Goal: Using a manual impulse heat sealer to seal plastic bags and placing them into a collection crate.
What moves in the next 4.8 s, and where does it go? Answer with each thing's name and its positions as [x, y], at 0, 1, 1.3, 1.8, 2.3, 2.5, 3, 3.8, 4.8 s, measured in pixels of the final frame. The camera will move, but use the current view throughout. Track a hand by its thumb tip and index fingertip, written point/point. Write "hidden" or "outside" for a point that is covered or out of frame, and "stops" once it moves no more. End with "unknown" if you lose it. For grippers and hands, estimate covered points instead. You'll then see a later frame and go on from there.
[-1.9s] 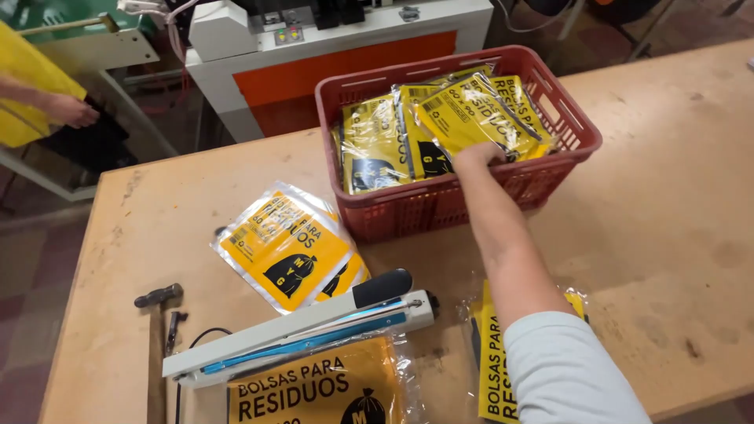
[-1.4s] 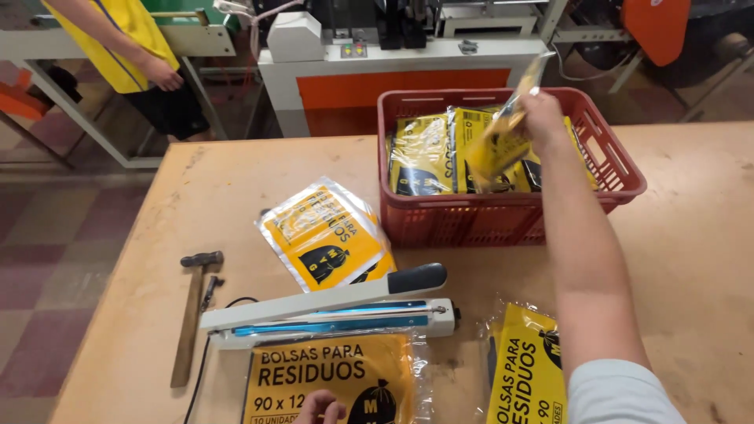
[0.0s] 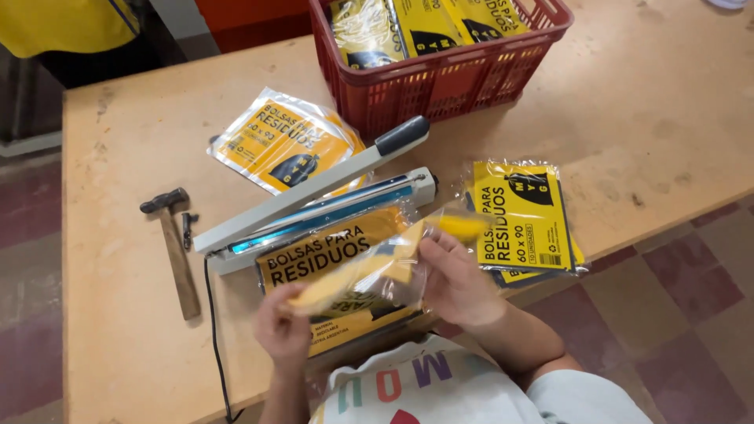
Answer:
white impulse heat sealer: [316, 203] [316, 203] [316, 203] [315, 214] [319, 218] [318, 217] [317, 217] [320, 205] [320, 205]
yellow 60x90 trash bag pack: [377, 269] [356, 282] [352, 282] [350, 279] [347, 271] [346, 269] [344, 269] [376, 267] [366, 286]
left hand: [305, 297]/[303, 288] [278, 255]/[279, 259] [275, 253]/[276, 254] [276, 254]/[276, 260] [305, 267]/[294, 272] [304, 271]/[293, 274] [308, 277]/[290, 276] [328, 291]/[325, 294] [292, 244]/[291, 244]
right hand: [422, 243]/[405, 239] [382, 211]/[387, 208] [348, 188]/[352, 184] [325, 180]/[349, 188] [322, 185]/[353, 193] [325, 185]/[355, 190] [325, 182]/[355, 189] [403, 247]/[414, 230] [386, 205]/[386, 208]

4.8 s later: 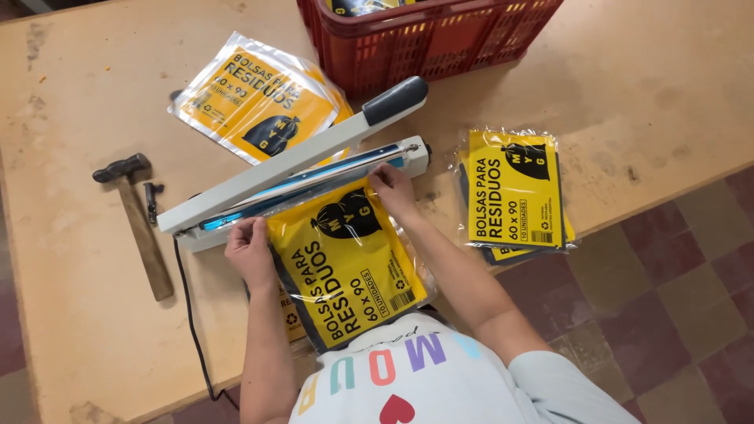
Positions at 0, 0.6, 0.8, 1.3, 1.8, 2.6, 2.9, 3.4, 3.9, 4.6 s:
white impulse heat sealer: [295, 174] [295, 174] [295, 174] [295, 174] [296, 181] [290, 189] [289, 191] [291, 190] [288, 183] [291, 180]
yellow 60x90 trash bag pack: [345, 264] [341, 261] [340, 259] [335, 253] [336, 254] [330, 257] [327, 258] [329, 260] [330, 260] [495, 199]
left hand: [264, 217]/[262, 217] [253, 219]/[262, 225] [244, 217]/[262, 227] [258, 226]/[260, 229] [255, 224]/[259, 230] [282, 257]/[275, 258] [281, 258]/[274, 255] [284, 260]/[274, 256] [281, 266]/[278, 266] [360, 262]/[361, 257]
right hand: [368, 175]/[367, 177] [359, 170]/[364, 176] [359, 168]/[364, 174] [352, 166]/[362, 160] [296, 144]/[322, 146] [293, 159]/[327, 158] [293, 159]/[327, 159] [293, 159]/[327, 159] [316, 178]/[315, 165] [520, 192]/[523, 186]

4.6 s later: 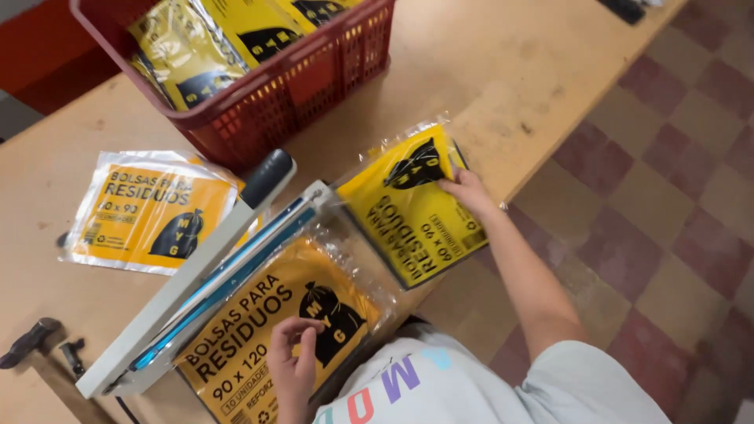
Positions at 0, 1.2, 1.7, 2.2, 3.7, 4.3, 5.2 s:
yellow 60x90 trash bag pack: [253, 26] [246, 15] outside [296, 362] [291, 330] [293, 332] [282, 341]
right hand: [436, 188]/[437, 179] [275, 69]/[279, 62] outside [326, 293]/[331, 315] [267, 242]/[274, 236] [205, 260]/[236, 248] [207, 259]/[247, 246]

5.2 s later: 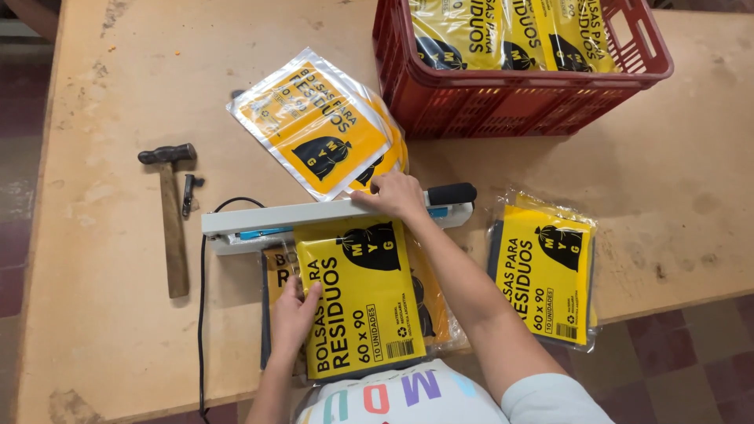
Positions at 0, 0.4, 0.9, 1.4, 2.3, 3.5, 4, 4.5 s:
white impulse heat sealer: [338, 217] [338, 218] [341, 218] [358, 217] stops
yellow 60x90 trash bag pack: [358, 297] [359, 297] [361, 294] [362, 303] [534, 263] hidden hidden hidden
yellow 60x90 trash bag pack: hidden hidden hidden hidden hidden [561, 33] [523, 162] [464, 354]
left hand: [320, 284]/[315, 283] [322, 288]/[313, 284] [329, 291]/[307, 283] [320, 309]/[323, 311] [376, 292]/[371, 282] [391, 318]/[383, 308] [390, 321]/[383, 306] [405, 394]/[356, 346]
right hand: [349, 189]/[379, 201] [349, 190]/[378, 200] [353, 188]/[371, 191] [377, 238]/[382, 219] [556, 194]/[565, 188] [514, 115]/[512, 79] unknown

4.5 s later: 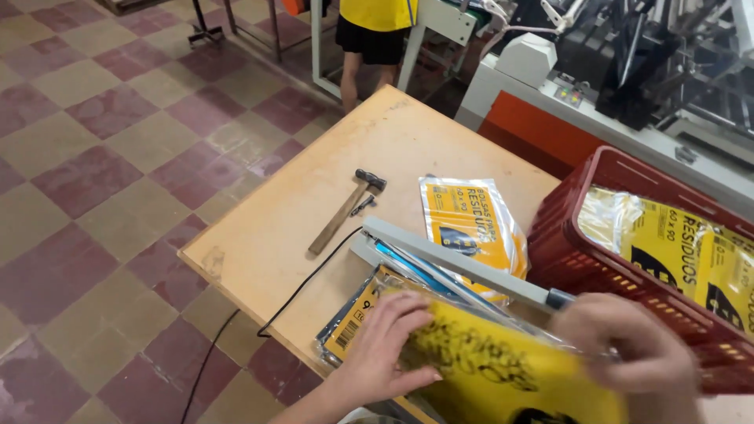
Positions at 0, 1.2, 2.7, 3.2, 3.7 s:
white impulse heat sealer: [459, 269] [459, 269] [448, 281] stops
yellow 60x90 trash bag pack: [507, 365] [405, 363] [409, 349] stops
left hand: [440, 374]/[433, 315] [395, 296]/[392, 298] [392, 265]/[392, 272] [397, 288]/[391, 295] [401, 317]/[398, 311]
right hand: [594, 376]/[591, 365] [470, 331]/[473, 336] [473, 265]/[481, 285] [461, 274]/[476, 293] [463, 270]/[478, 292]

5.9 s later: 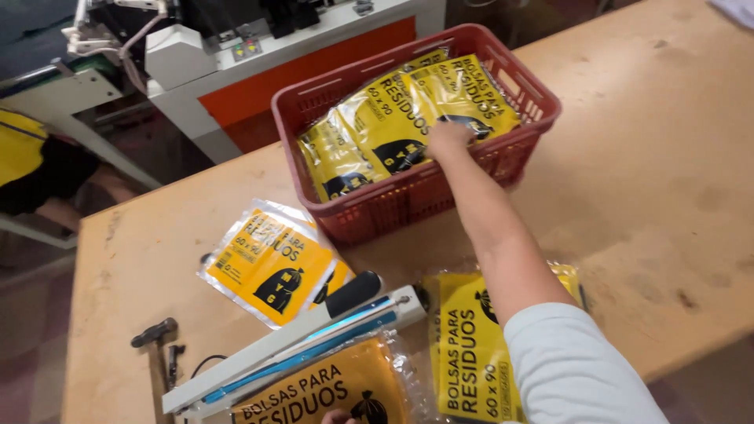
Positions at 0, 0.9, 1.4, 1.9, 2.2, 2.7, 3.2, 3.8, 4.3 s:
yellow 60x90 trash bag pack: [467, 99] [416, 125] outside outside outside outside outside outside outside
right hand: [429, 145]/[441, 136] [494, 87]/[483, 96] outside [347, 415]/[345, 417] [365, 367]/[379, 349] [362, 334]/[369, 329] [266, 325]/[283, 314] [293, 329]/[318, 333] [296, 321]/[323, 328]

